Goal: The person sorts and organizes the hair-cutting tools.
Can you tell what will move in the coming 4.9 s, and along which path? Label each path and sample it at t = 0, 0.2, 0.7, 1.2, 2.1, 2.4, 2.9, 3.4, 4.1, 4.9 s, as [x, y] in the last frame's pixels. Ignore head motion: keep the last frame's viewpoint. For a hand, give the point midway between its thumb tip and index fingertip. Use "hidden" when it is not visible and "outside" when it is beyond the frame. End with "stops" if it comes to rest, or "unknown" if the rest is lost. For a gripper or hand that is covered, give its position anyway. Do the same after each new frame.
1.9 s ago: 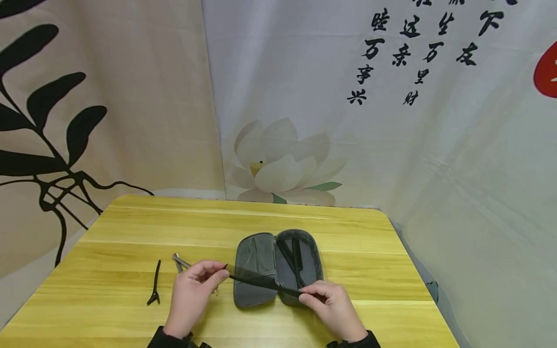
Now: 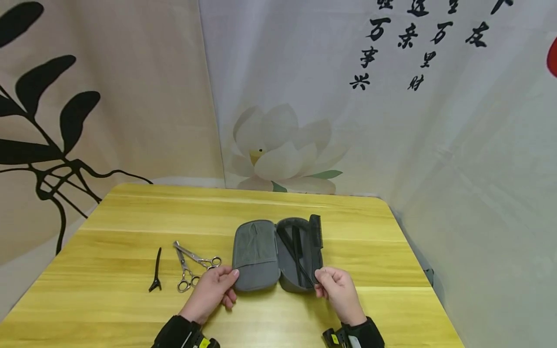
black tail comb: [317, 242] [309, 248] [304, 249] [299, 249] stops
right hand: [313, 279] [310, 283] [307, 276] [295, 283] [281, 282] [285, 282] [289, 287] [289, 286] [291, 284] [291, 290]

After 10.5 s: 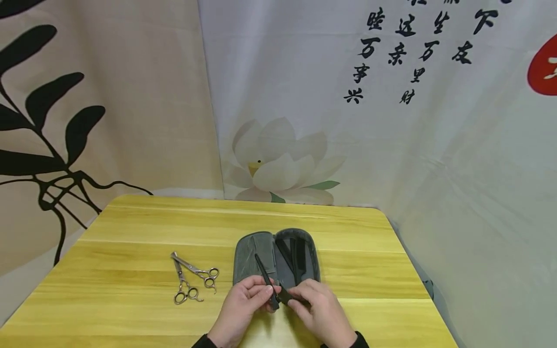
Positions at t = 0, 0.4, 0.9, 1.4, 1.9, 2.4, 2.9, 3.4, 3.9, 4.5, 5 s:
black hair clip: [266, 279] [269, 287] [270, 287] [269, 288] [276, 279] [288, 272] [287, 273] [286, 271] [293, 266] [289, 271] [285, 271]
left hand: [272, 285] [271, 293] [273, 290] [272, 288] [261, 279] [222, 261] [226, 265] [231, 271] [240, 279] stops
right hand: [285, 298] [277, 306] [277, 303] [281, 297] [288, 291] [296, 289] [295, 291] [295, 291] [302, 283] [298, 282] [287, 289]

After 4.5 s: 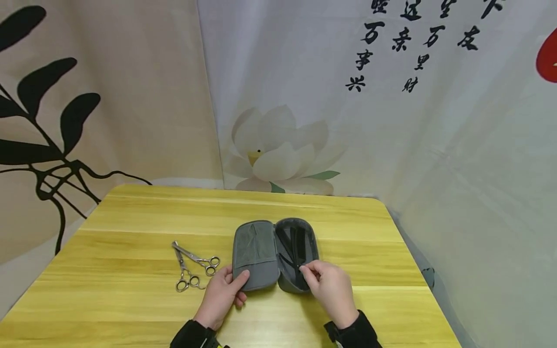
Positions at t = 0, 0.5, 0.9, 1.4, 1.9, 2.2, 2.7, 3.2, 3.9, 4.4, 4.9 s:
left hand: [241, 269] [242, 270] [242, 271] [242, 270] [242, 270] [242, 271] [243, 271] [242, 271] [231, 267] [203, 260] [184, 266]
right hand: [299, 271] [287, 278] [287, 279] [287, 279] [288, 279] [294, 283] [295, 291] stops

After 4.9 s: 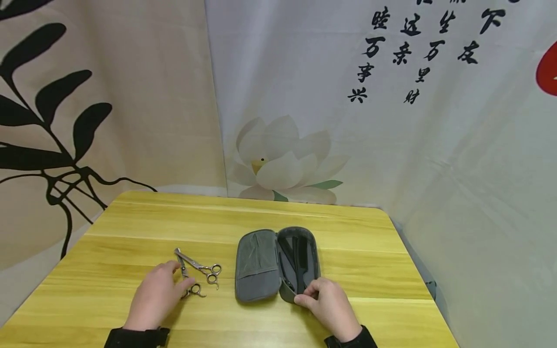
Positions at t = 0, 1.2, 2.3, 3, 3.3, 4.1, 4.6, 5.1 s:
silver hairdressing scissors: [184, 274] [177, 274] [161, 274] [165, 277] [167, 276] [165, 234] [214, 252] [248, 274]
left hand: [186, 272] [185, 292] [164, 292] [166, 294] [167, 293] [177, 247] [230, 257] [262, 280]

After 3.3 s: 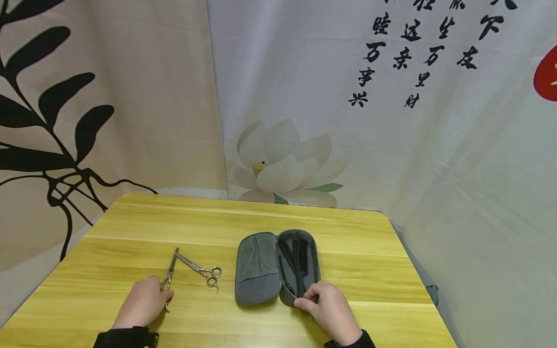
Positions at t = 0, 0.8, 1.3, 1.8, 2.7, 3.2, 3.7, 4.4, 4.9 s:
silver hairdressing scissors: [169, 277] [168, 234] [215, 253] [249, 273] [262, 287] [266, 307] [269, 294] [320, 279] [307, 282]
left hand: [167, 295] [177, 249] [230, 259] [263, 283] [274, 294] [274, 311] [268, 287] [236, 271] [228, 272]
right hand: [296, 304] [297, 304] [297, 304] [294, 301] [279, 312] [282, 325] [287, 317] [314, 300] [295, 303]

